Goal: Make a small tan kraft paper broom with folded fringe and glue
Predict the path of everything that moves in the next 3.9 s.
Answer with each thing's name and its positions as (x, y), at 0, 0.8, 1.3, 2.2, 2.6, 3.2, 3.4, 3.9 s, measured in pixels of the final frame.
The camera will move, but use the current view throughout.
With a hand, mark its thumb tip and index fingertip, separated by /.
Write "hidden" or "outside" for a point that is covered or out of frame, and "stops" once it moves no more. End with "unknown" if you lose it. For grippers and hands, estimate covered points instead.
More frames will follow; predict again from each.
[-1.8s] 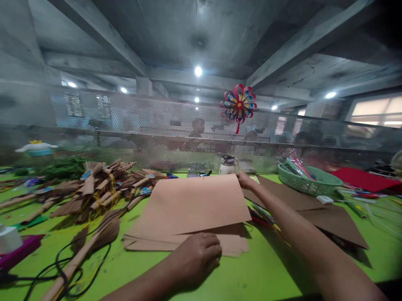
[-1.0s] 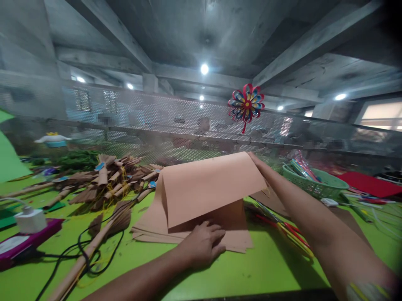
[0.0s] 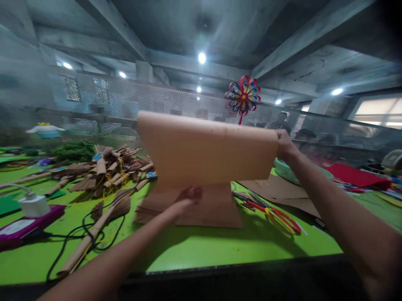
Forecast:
tan kraft paper sheet: (207, 152) (202, 232) (202, 236) (205, 212) (201, 212) (202, 213) (203, 213) (206, 219)
left hand: (203, 195)/(203, 192) (178, 267)/(175, 253) (172, 296)/(176, 284) (146, 262)/(150, 251) (144, 254)/(143, 247) (154, 240)/(145, 243) (153, 242)/(147, 242) (152, 246)/(143, 256)
right hand: (259, 140)/(255, 143) (269, 238)/(255, 222) (281, 283)/(265, 264) (278, 248)/(269, 238) (261, 240)/(260, 242) (258, 233)/(258, 227) (265, 233)/(259, 234) (269, 256)/(286, 262)

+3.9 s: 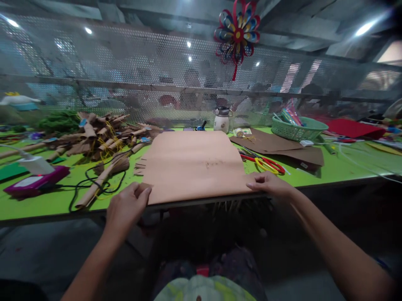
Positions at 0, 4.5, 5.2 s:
left hand: (149, 188)/(143, 196) (149, 184)/(143, 182) (164, 182)/(164, 186)
right hand: (249, 186)/(262, 190) (240, 178)/(248, 182) (240, 171)/(245, 174)

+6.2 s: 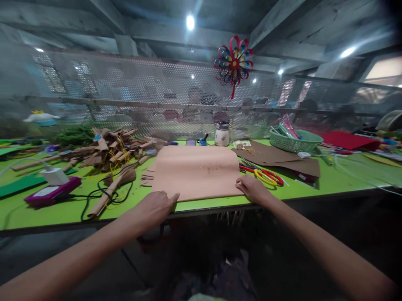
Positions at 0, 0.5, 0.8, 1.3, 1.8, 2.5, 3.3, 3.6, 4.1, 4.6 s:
left hand: (164, 206)/(176, 199) (171, 202)/(189, 191) (173, 202)/(188, 191) (175, 202)/(187, 192) (172, 205)/(185, 193) (199, 223)/(198, 197) (196, 224)/(201, 199) (195, 222)/(200, 200) (194, 222)/(201, 199) (195, 219)/(201, 200)
right hand: (237, 184)/(237, 184) (231, 203)/(222, 189) (231, 199)/(223, 190) (217, 207)/(206, 198) (208, 215)/(202, 196) (212, 215)/(202, 202) (214, 212)/(202, 198) (215, 209)/(204, 195) (215, 209)/(205, 195) (221, 213)/(213, 195)

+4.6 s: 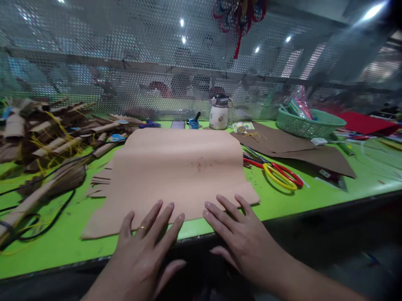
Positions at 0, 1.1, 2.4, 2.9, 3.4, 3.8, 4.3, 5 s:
tan kraft paper sheet: (179, 173) (175, 174) (172, 180) (170, 179) (174, 171) (171, 172) (170, 172) (172, 176)
scissors with red and yellow handles: (275, 171) (275, 171) (275, 171) (275, 171) (275, 171) (267, 168) (264, 169) (284, 152)
left hand: (174, 252)/(185, 222) (174, 251)/(185, 220) outside/(93, 245) (65, 290)/(90, 243) unknown
right hand: (216, 247)/(203, 215) (244, 237)/(241, 204) (191, 262)/(181, 220) (215, 246)/(216, 207) (247, 236)/(247, 203) (282, 182)/(273, 183) (274, 175)/(272, 161) (262, 160)/(258, 154)

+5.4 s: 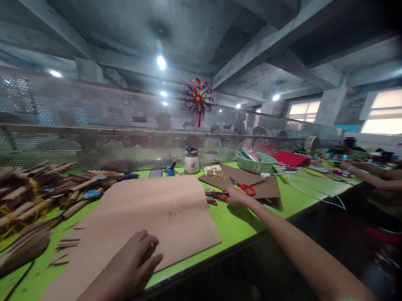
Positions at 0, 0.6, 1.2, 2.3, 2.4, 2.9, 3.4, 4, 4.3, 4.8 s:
red and black utility knife: (218, 196) (229, 225) (244, 247) (252, 257) (251, 256) (249, 261) (250, 264) (241, 269) (229, 272) (215, 279)
left hand: (161, 252)/(156, 252) (163, 247)/(155, 255) (168, 255)/(170, 254) (181, 267)/(193, 254) (181, 267)/(193, 254) (182, 268)/(193, 255) (182, 269)/(192, 256) (182, 269)/(193, 256) (182, 269)/(193, 256) (181, 266)/(193, 256)
right hand: (228, 199)/(223, 194) (241, 230)/(233, 220) (257, 253)/(243, 241) (266, 266)/(250, 249) (261, 265)/(246, 249) (263, 271)/(247, 253) (262, 275)/(247, 256) (254, 281)/(240, 261) (237, 283)/(225, 263) (225, 289)/(212, 269)

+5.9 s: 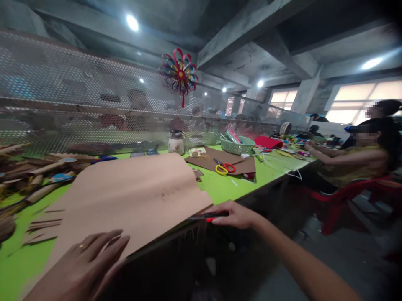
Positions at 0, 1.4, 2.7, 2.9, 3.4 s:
tan kraft paper sheet: (132, 199) (141, 202) (141, 204) stops
red and black utility knife: (210, 217) (206, 224) (172, 248) stops
left hand: (126, 258)/(135, 239) (142, 264)/(151, 239) (140, 275)/(147, 243) (100, 296)/(116, 261) outside/(77, 271)
right hand: (216, 224)/(205, 214) (212, 233)/(202, 222) (179, 258)/(167, 246) stops

